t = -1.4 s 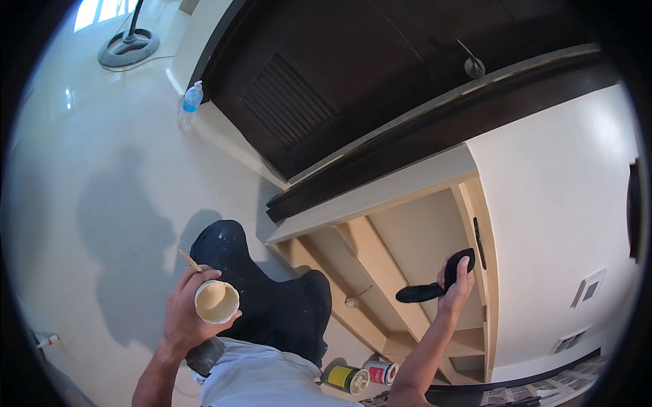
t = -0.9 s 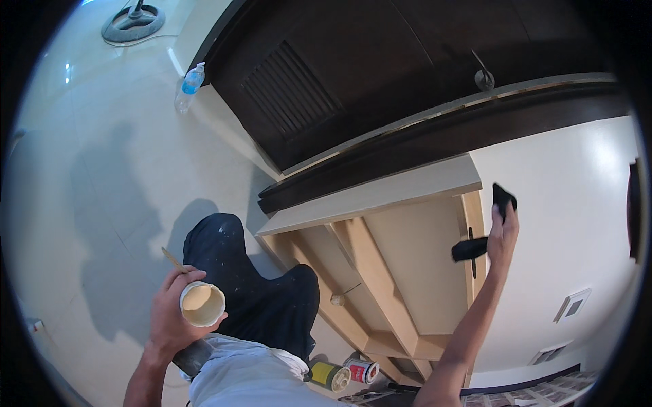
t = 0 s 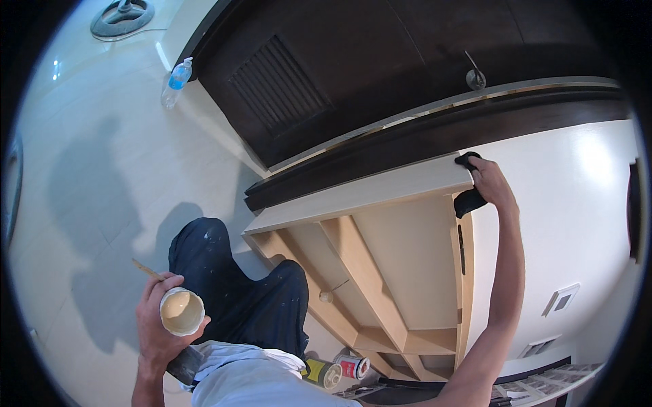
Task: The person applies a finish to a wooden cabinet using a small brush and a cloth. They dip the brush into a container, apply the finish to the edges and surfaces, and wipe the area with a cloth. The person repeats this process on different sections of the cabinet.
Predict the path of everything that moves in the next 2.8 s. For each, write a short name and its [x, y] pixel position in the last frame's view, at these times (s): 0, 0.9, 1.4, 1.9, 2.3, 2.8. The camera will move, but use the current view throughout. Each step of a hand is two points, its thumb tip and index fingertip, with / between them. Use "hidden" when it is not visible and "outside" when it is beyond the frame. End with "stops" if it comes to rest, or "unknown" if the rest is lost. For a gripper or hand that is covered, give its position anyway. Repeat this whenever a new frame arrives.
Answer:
black cloth: [469, 185] [384, 298] [283, 400] [258, 367] [249, 360] [247, 351]
small cup of beige finish: [181, 311] [171, 297] [246, 300] [287, 314] [276, 318] [279, 320]
thin wooden brush: [150, 272] [168, 268] [256, 279] [298, 294] [286, 296] [288, 293]
metal putty knife: [185, 365] [182, 357] [232, 356] [271, 368] [266, 372] [275, 369]
left hand: [209, 323]/[178, 284] [203, 312]/[180, 272] [264, 322]/[254, 282] [299, 334]/[288, 293] [290, 335]/[276, 295] [290, 338]/[283, 298]
right hand: [475, 170]/[463, 161] [389, 306]/[389, 294] [276, 396]/[280, 397] [251, 368]/[254, 363] [240, 367]/[241, 362] [246, 353]/[243, 350]

